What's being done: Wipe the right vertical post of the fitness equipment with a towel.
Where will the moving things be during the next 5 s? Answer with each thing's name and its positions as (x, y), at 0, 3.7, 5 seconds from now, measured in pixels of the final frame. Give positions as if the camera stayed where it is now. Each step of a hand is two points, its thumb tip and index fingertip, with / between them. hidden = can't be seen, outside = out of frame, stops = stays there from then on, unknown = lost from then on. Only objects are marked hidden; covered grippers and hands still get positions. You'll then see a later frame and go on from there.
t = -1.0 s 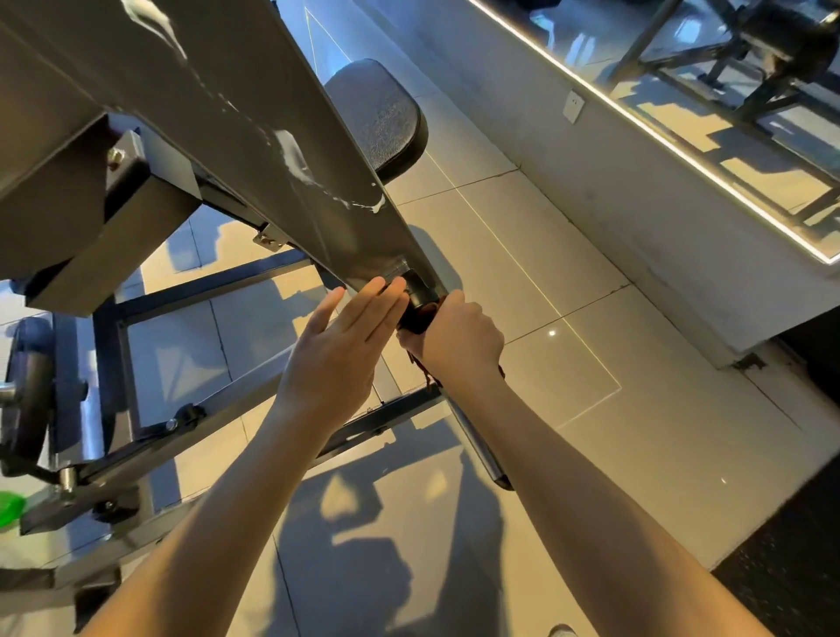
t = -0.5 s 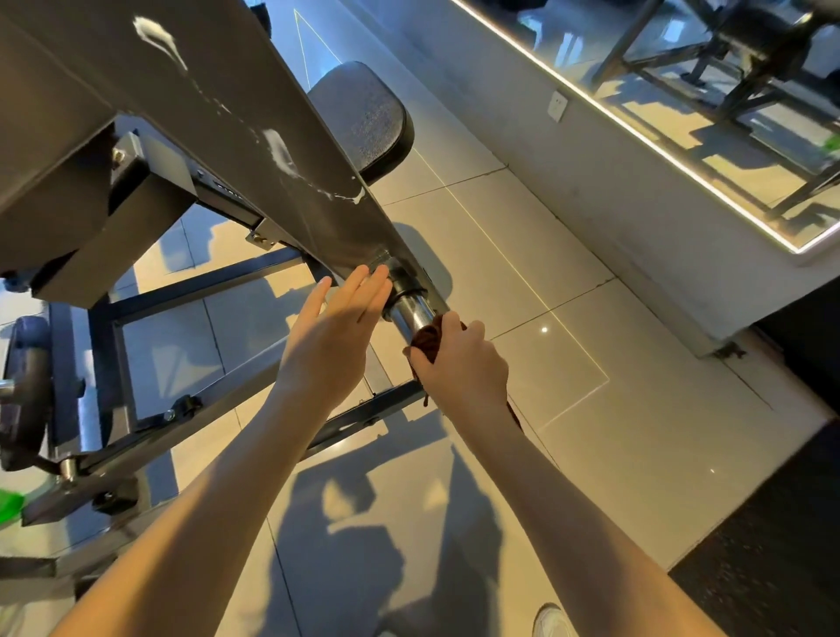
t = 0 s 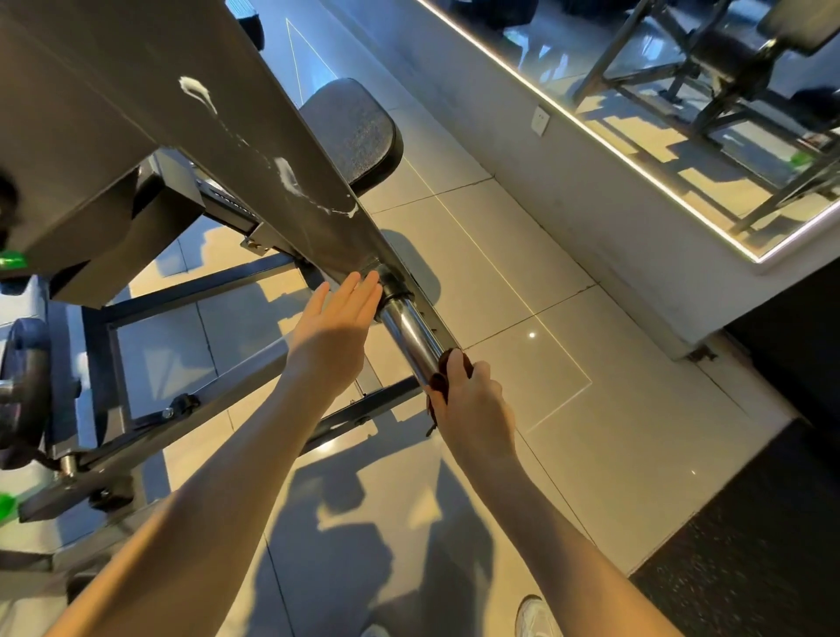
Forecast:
dark reddish-brown towel: (446, 373) (312, 175) (295, 149)
left hand: (345, 338)/(365, 292) (100, 37)/outside (8, 21)/outside
right hand: (433, 382)/(455, 352) (253, 118)/(331, 87) (230, 85)/(313, 49)

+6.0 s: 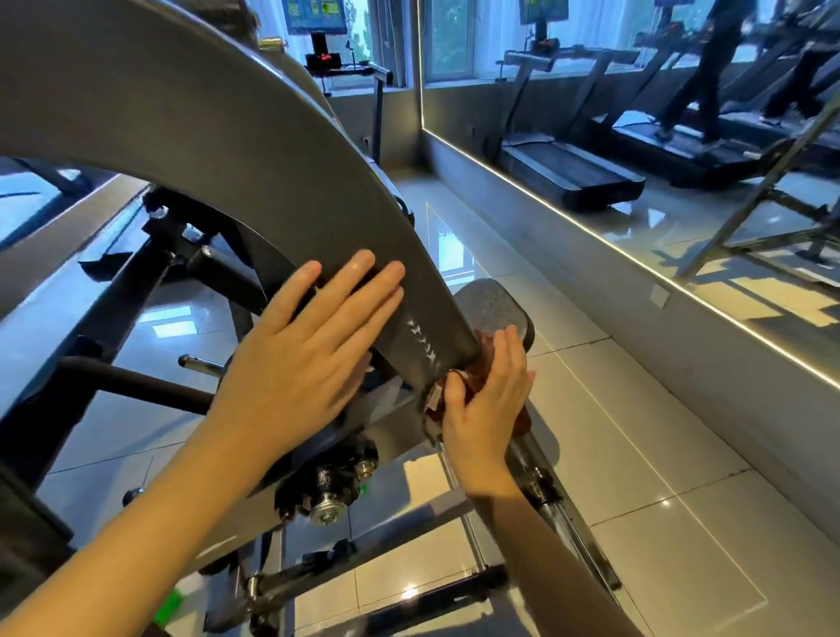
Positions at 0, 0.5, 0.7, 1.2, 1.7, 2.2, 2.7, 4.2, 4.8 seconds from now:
dark reddish-brown towel: (480, 384) (454, 364) (443, 361) (453, 348) (450, 327) (426, 296) (431, 288) (439, 337) (413, 296)
left hand: (365, 339)/(394, 273) (352, 338)/(387, 270) (345, 326)/(373, 255) (338, 321)/(369, 245) (327, 325)/(361, 249) (289, 293)/(313, 208) (290, 301)/(315, 209) (330, 303)/(313, 218) (262, 261)/(221, 158)
right hand: (453, 368)/(496, 327) (406, 379)/(464, 292) (415, 348)/(453, 286) (379, 334)/(443, 270) (393, 300)/(433, 250) (371, 248)/(410, 191) (405, 232)/(437, 193) (396, 330)/(435, 268) (371, 293)/(406, 215)

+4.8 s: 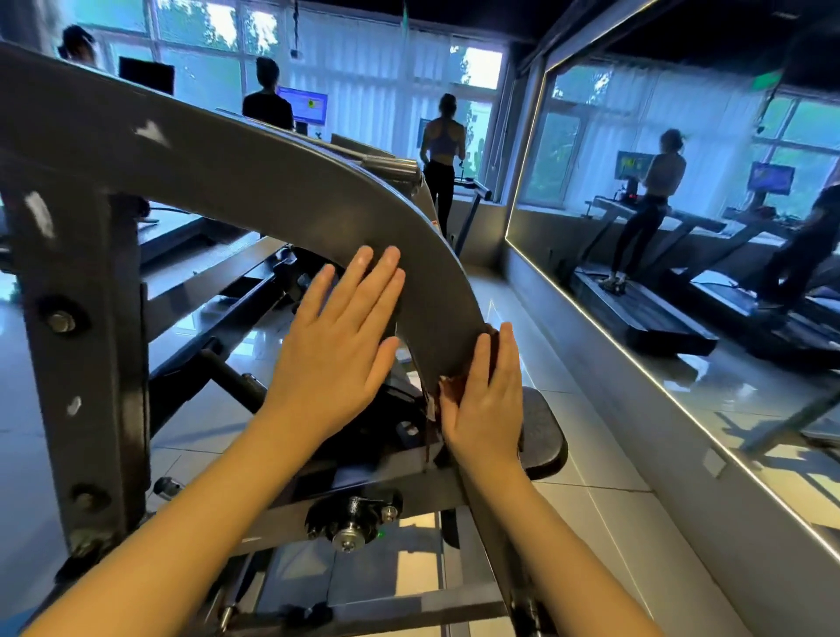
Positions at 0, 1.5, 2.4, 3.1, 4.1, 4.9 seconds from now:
dark reddish-brown towel: (475, 381) (450, 297) (434, 282) (400, 241) (338, 191) (256, 166)
left hand: (391, 330)/(389, 265) (317, 283)/(312, 220) (320, 282)/(315, 216) (291, 263)/(289, 200) (113, 182)/(73, 112) (52, 140)/(32, 63)
right hand: (444, 369)/(487, 324) (398, 248)/(438, 202) (387, 237)/(438, 185) (350, 219)/(386, 161) (183, 164)/(220, 80) (123, 155)/(143, 85)

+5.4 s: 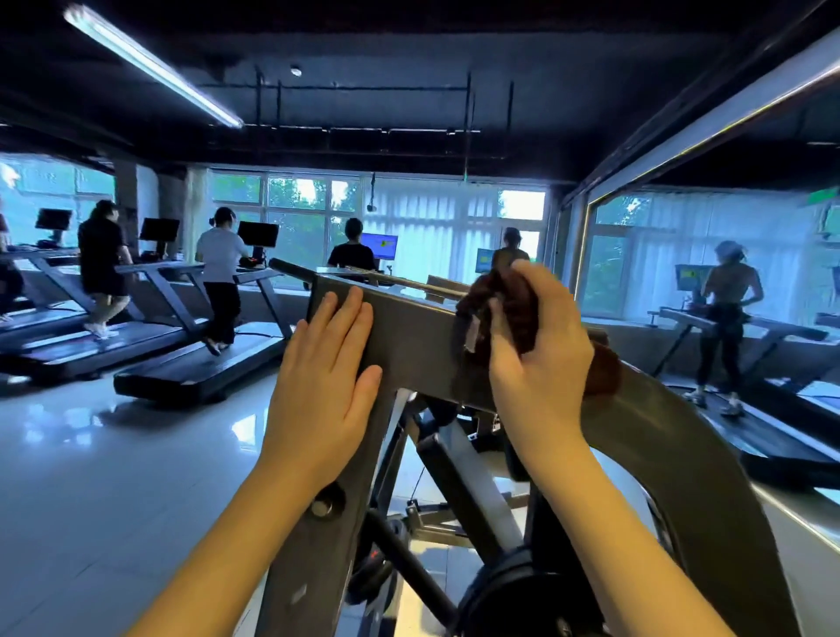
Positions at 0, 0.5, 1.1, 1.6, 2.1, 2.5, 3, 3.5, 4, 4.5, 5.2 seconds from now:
dark reddish-brown towel: (514, 328) (510, 335) (487, 356) (436, 350) (394, 347) (378, 381) (373, 379) (384, 333) (374, 348) (341, 432) (360, 384)
left hand: (373, 358)/(361, 298) (379, 359)/(361, 298) (371, 364)/(360, 302) (360, 370)/(359, 308) (337, 377)/(331, 315) (321, 405)/(319, 341) (309, 406)/(310, 341) (302, 419)/(307, 354) (293, 455)/(303, 396) (288, 492)/(300, 441) (272, 496)/(293, 447)
right hand: (503, 301)/(515, 259) (514, 302)/(509, 276) (456, 365)/(465, 328) (402, 353)/(408, 315) (364, 372)/(384, 340) (347, 386)/(348, 356) (346, 381)/(348, 341) (358, 329)/(365, 281) (353, 348)/(362, 307) (331, 446)/(324, 402) (345, 389)/(354, 352)

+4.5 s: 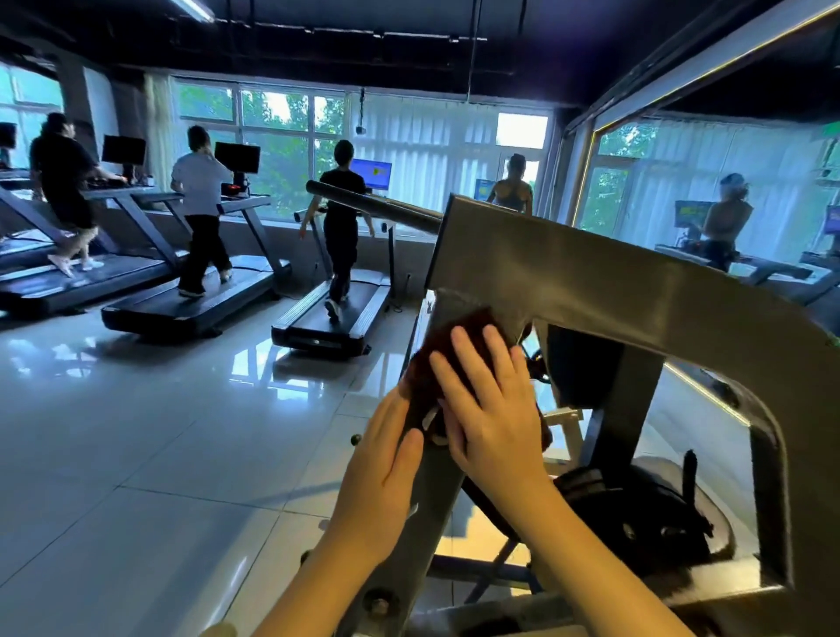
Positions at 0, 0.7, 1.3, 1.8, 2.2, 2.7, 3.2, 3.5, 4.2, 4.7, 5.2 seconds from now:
dark reddish-brown towel: (462, 365) (487, 317) (444, 375) (447, 375) (432, 384) (434, 450) (422, 486) (416, 494) (411, 501) (405, 539) (406, 516)
left hand: (422, 424)/(426, 375) (404, 428)/(410, 380) (394, 415)/(418, 409) (384, 433)/(411, 416) (365, 453)/(396, 438) (359, 461)/(395, 443) (364, 456)/(392, 447) (359, 469)/(391, 446) (365, 482)/(383, 473) (350, 503)/(382, 487) (351, 511)/(385, 497)
right hand: (449, 379)/(443, 335) (471, 322)/(477, 283) (430, 402)/(425, 364) (425, 382)/(415, 353) (426, 403)/(417, 371) (420, 473)/(406, 434) (404, 496)/(394, 468) (405, 511)/(393, 473) (419, 520)/(407, 479) (432, 601)/(392, 544) (428, 534)/(397, 485)

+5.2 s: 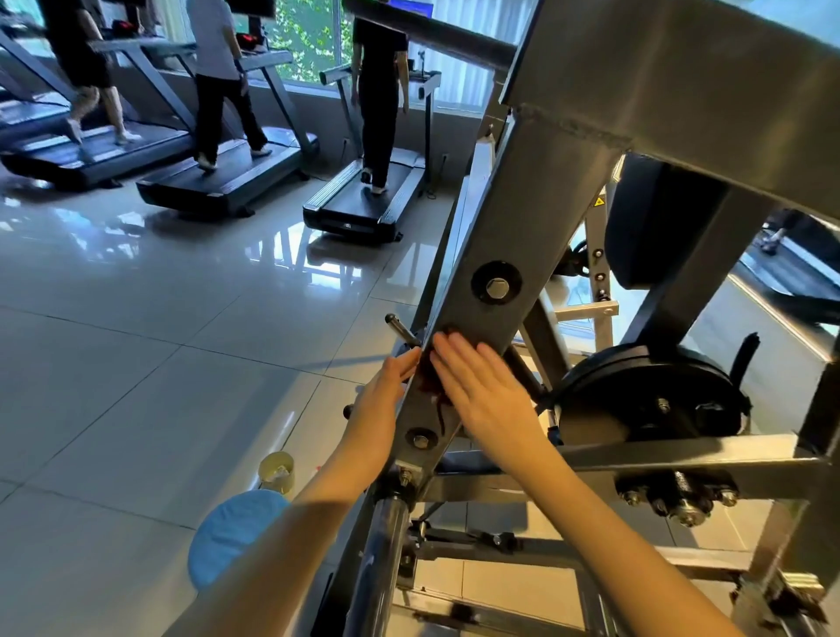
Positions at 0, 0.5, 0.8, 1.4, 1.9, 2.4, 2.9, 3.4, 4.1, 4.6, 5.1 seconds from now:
dark reddish-brown towel: (449, 370) (450, 340) (441, 386) (463, 363) (433, 418) (433, 417) (427, 418) (424, 434) (427, 421) (392, 524) (383, 549)
left hand: (401, 356)/(432, 348) (392, 354)/(424, 349) (391, 360)/(423, 350) (408, 373)/(429, 374) (401, 382)/(419, 377) (394, 395)/(417, 389) (393, 419)/(418, 411) (390, 427)/(415, 420) (391, 432)/(425, 424) (383, 467)/(400, 487) (386, 482)/(390, 493)
right hand: (467, 388)/(442, 341) (462, 356)/(451, 306) (462, 399)/(427, 355) (463, 380)/(450, 339) (454, 443)/(420, 403) (456, 435)/(424, 393) (452, 443)/(418, 395) (450, 462)/(420, 411) (435, 438)/(438, 399) (390, 513)/(391, 509) (385, 532)/(399, 525)

